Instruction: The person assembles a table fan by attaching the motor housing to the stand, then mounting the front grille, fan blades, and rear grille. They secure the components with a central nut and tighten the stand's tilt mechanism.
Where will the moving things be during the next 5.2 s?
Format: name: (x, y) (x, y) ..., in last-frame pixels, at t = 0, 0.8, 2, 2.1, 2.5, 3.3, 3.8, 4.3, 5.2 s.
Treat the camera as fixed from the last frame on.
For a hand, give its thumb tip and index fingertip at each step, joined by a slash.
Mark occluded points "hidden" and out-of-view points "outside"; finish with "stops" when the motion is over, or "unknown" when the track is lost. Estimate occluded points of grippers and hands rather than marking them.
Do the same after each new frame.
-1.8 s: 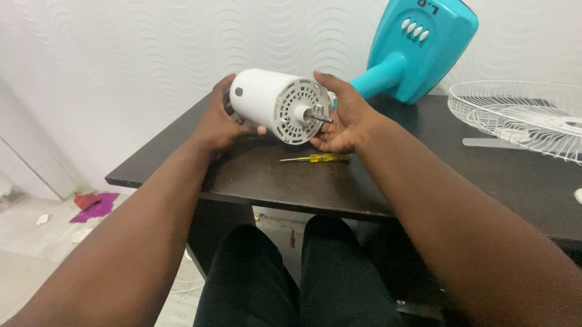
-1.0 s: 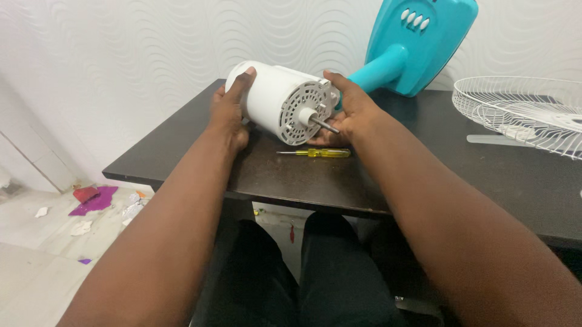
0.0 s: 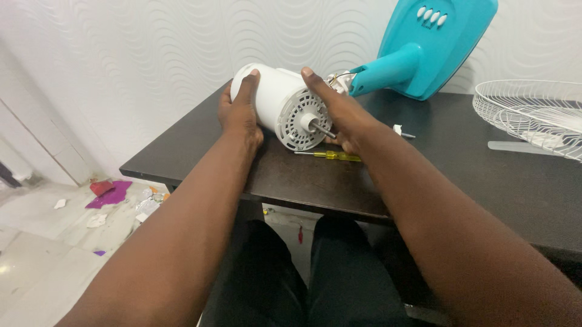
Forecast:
white fan motor housing: (280, 105) (278, 98) (284, 98) (283, 97) (291, 99) (279, 87) (272, 88) (262, 88) (259, 92)
teal fan stand: (426, 48) (417, 49) (433, 51) (432, 51) (429, 52) (415, 44) (423, 35) (428, 35) (418, 36)
left hand: (255, 74)/(240, 79) (255, 74)/(235, 82) (249, 60)/(273, 75) (247, 65)/(264, 83) (257, 72)/(262, 85) (295, 107)/(263, 45) (280, 94)/(252, 45) (265, 95)/(270, 54) (265, 87)/(243, 46)
right hand: (307, 71)/(304, 98) (302, 84)/(305, 100) (318, 80)/(297, 95) (318, 78)/(297, 96) (321, 69)/(309, 95) (310, 44)/(305, 67) (298, 82)/(302, 5) (285, 65)/(285, 39) (288, 72)/(284, 46)

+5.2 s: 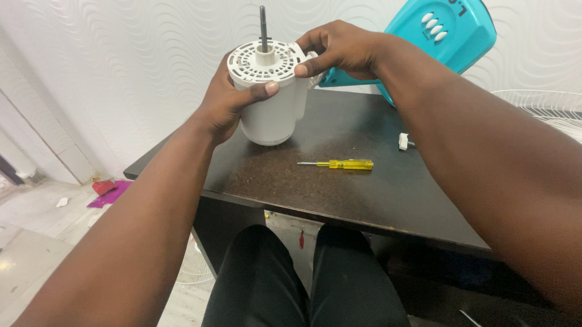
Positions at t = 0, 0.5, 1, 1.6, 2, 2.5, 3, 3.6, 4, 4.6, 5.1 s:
left hand: (275, 91)/(255, 50) (277, 96)/(251, 45) (284, 97)/(260, 46) (288, 100)/(247, 42) (280, 101)/(272, 56) (268, 26)/(275, 50) (290, 37)/(273, 50) (289, 41)/(271, 59) (282, 55)/(280, 56) (275, 57)/(277, 55) (274, 64)/(280, 63)
right hand: (299, 76)/(295, 50) (301, 78)/(294, 58) (300, 78)/(295, 55) (308, 82)/(294, 58) (304, 82)/(298, 56) (307, 82)/(296, 58) (305, 84)/(297, 55) (306, 87)/(295, 60) (306, 86)/(298, 61) (306, 86)/(295, 61) (304, 82)/(292, 53)

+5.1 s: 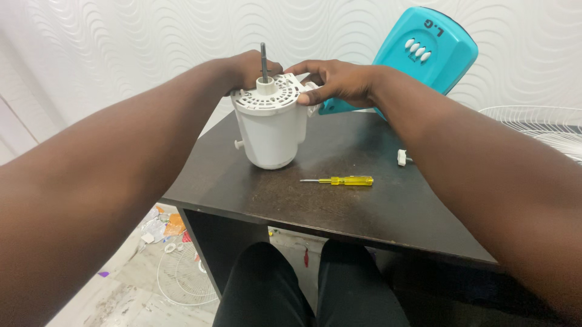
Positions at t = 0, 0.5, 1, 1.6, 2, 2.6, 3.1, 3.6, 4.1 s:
white fan motor housing: (269, 122) (270, 122) (270, 121) (271, 122) (272, 119) (274, 120) (278, 119) stops
teal fan stand: (418, 61) (418, 61) (403, 68) (403, 71) (408, 71) (414, 78) (425, 80) (423, 81) (422, 86)
left hand: (272, 85)/(278, 84) (278, 75)/(280, 65) (257, 64)/(260, 74) (256, 74)/(270, 74) (256, 71)/(269, 73) (264, 68)/(274, 72) (266, 58)/(274, 72) (258, 55)/(271, 72) (249, 9)/(265, 44)
right hand: (300, 103)/(289, 75) (295, 93)/(286, 77) (296, 85)/(285, 74) (295, 82)/(291, 73) (318, 123)/(317, 86) (316, 127)/(308, 85) (323, 125)/(315, 80) (324, 121)/(316, 74) (391, 95)/(398, 86)

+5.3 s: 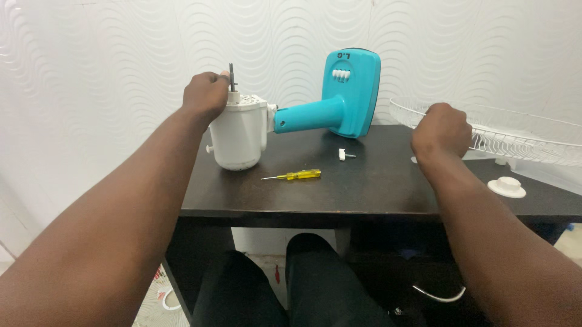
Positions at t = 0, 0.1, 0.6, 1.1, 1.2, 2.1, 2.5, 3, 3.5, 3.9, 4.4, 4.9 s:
white wire fan grille: (493, 134) (494, 125) (505, 64) (271, 17) (242, 43) (235, 82) (232, 84) (229, 90) (233, 97) stops
left hand: (225, 73)/(222, 83) (223, 74)/(220, 83) (216, 74)/(217, 84) (147, 29)/(186, 50) (102, 26)/(164, 42) (109, 53)/(156, 59) (105, 57)/(149, 60) (97, 56)/(146, 59) (109, 74)/(147, 74) (106, 72)/(147, 68) (113, 78)/(149, 78) (110, 80)/(147, 81)
right hand: (430, 128)/(430, 129) (434, 117)/(430, 118) (432, 50)/(433, 53) (328, 43)/(326, 38) (317, 68)/(310, 64) (299, 104)/(297, 96) (262, 109)/(262, 99) (222, 113)/(226, 103) (199, 122)/(203, 112) (195, 115)/(200, 106) (197, 116)/(203, 111) (199, 120)/(209, 108)

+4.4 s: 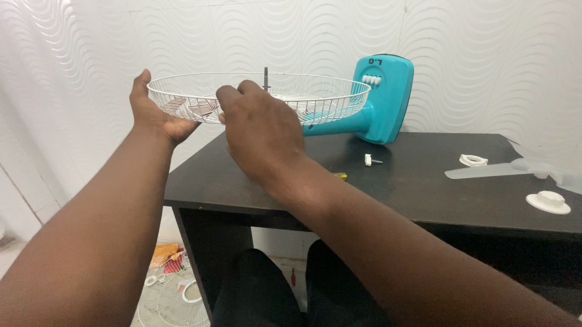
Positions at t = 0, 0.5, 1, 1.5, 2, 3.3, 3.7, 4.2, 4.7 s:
white wire fan grille: (260, 97) (257, 98) (259, 100) (254, 100) (256, 100) (247, 105) stops
white plastic ring nut: (473, 161) (473, 161) (473, 161) (473, 161) (473, 161) hidden hidden hidden (420, 132)
left hand: (145, 75)/(177, 76) (142, 77)/(176, 78) (147, 77)/(182, 78) (147, 79)/(178, 89) (144, 72)/(172, 87) (419, 30)/outside (415, 139)/(412, 126) (398, 165)/(395, 158) (426, 141)/(421, 131)
right hand: (225, 114)/(230, 109) (227, 118)/(237, 106) (212, 120)/(219, 105) (244, 111)/(270, 94) (247, 110)/(275, 98) (415, 74)/(420, 100) (434, 133)/(443, 132) (438, 166)/(454, 153) (424, 141)/(429, 129)

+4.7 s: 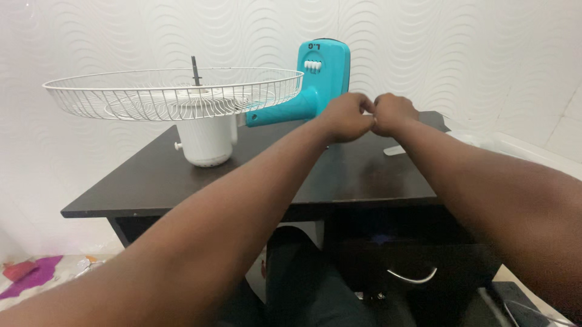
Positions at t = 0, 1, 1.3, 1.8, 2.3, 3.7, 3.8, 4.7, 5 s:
white wire fan grille: (184, 94) (184, 94) (186, 100) (198, 104) (204, 101) stops
white plastic ring nut: (371, 114) (180, 44) (165, 52) (179, 83) (185, 85) (184, 77) (184, 80) (187, 86) (188, 84)
left hand: (373, 122)/(370, 113) (186, 76)/(189, 70) (184, 98)/(188, 94) (185, 88)/(193, 71) (189, 91)/(192, 78) (191, 83)/(184, 80) (193, 79)/(185, 80) (192, 81)/(183, 85) (188, 87)/(181, 87)
right hand: (374, 123)/(378, 110) (202, 46)/(198, 39) (191, 49)/(188, 42) (204, 86)/(203, 81) (207, 80)/(206, 80) (210, 83)/(211, 80) (206, 76)/(207, 78) (216, 84)/(208, 79) (215, 85)/(208, 74)

